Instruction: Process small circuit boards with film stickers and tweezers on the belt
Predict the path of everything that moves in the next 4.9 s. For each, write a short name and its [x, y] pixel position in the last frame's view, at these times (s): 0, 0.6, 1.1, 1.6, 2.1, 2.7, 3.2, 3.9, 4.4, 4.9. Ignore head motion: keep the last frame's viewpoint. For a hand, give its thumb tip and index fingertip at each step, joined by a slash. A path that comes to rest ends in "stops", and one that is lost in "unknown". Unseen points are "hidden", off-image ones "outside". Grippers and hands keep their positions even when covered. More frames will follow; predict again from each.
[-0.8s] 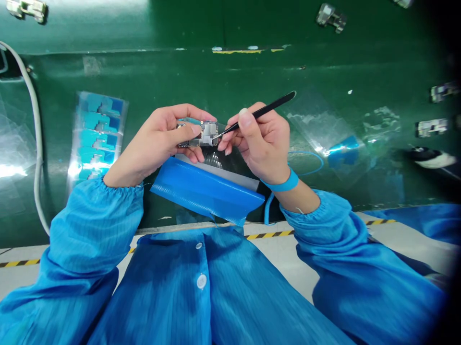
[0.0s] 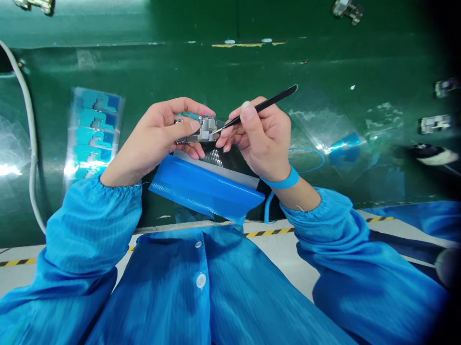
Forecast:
black tweezers: [256, 109] [253, 110] [254, 109] [252, 110] [255, 108] [256, 108] [255, 108] [258, 107] [261, 110] [279, 99]
small circuit board with metal shields: [197, 129] [196, 131] [196, 130] [196, 129] [195, 129] [194, 128] [195, 129] [195, 128] [193, 127] [184, 116]
left hand: [211, 124]/[214, 118] [213, 124]/[215, 117] [212, 125]/[214, 117] [207, 123]/[213, 115] [209, 123]/[211, 116] [206, 121]/[212, 116] [208, 120]/[213, 115] [210, 121]/[212, 115] [222, 136]/[214, 119] [214, 126]/[208, 113]
right hand: [251, 100]/[233, 117] [250, 98]/[230, 117] [249, 98]/[230, 116] [253, 98]/[230, 117] [247, 96]/[230, 115] [256, 94]/[233, 116] [251, 90]/[231, 114] [245, 97]/[231, 114] [245, 102]/[233, 116] [270, 86]/[249, 104]

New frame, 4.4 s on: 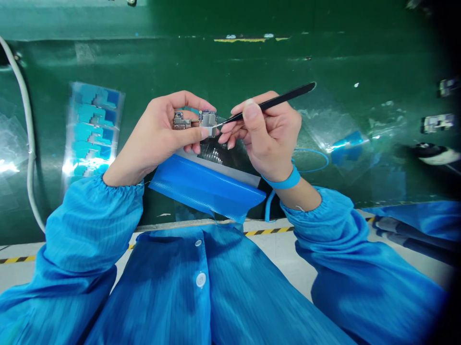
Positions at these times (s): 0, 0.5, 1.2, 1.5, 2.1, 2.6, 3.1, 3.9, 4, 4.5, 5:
black tweezers: [265, 105] [283, 95] [313, 77] [268, 89] [218, 120] [219, 122] [221, 122] [240, 114] stops
small circuit board with metal shields: [195, 122] [186, 110] hidden hidden hidden hidden hidden hidden hidden hidden hidden
small circuit board with metal shields: outside outside outside [121, 5] outside hidden [171, 131] [193, 136] [199, 136] [204, 149] [204, 151]
left hand: [224, 132]/[215, 115] [216, 123]/[210, 109] outside [154, 15]/outside [154, 46]/[138, 5] [181, 72]/[177, 83] [184, 143]/[192, 133] [199, 147]/[208, 130] [203, 148]/[213, 129] [206, 157]/[217, 143] [204, 157]/[216, 140]
right hand: [248, 97]/[235, 113] [275, 80]/[252, 100] [303, 60]/[269, 84] [254, 83]/[238, 97] [202, 121]/[203, 130] [198, 126]/[205, 136] [199, 130]/[206, 139] [229, 109]/[216, 127] [228, 108]/[216, 125] [216, 117]/[214, 128] [219, 119]/[215, 129]

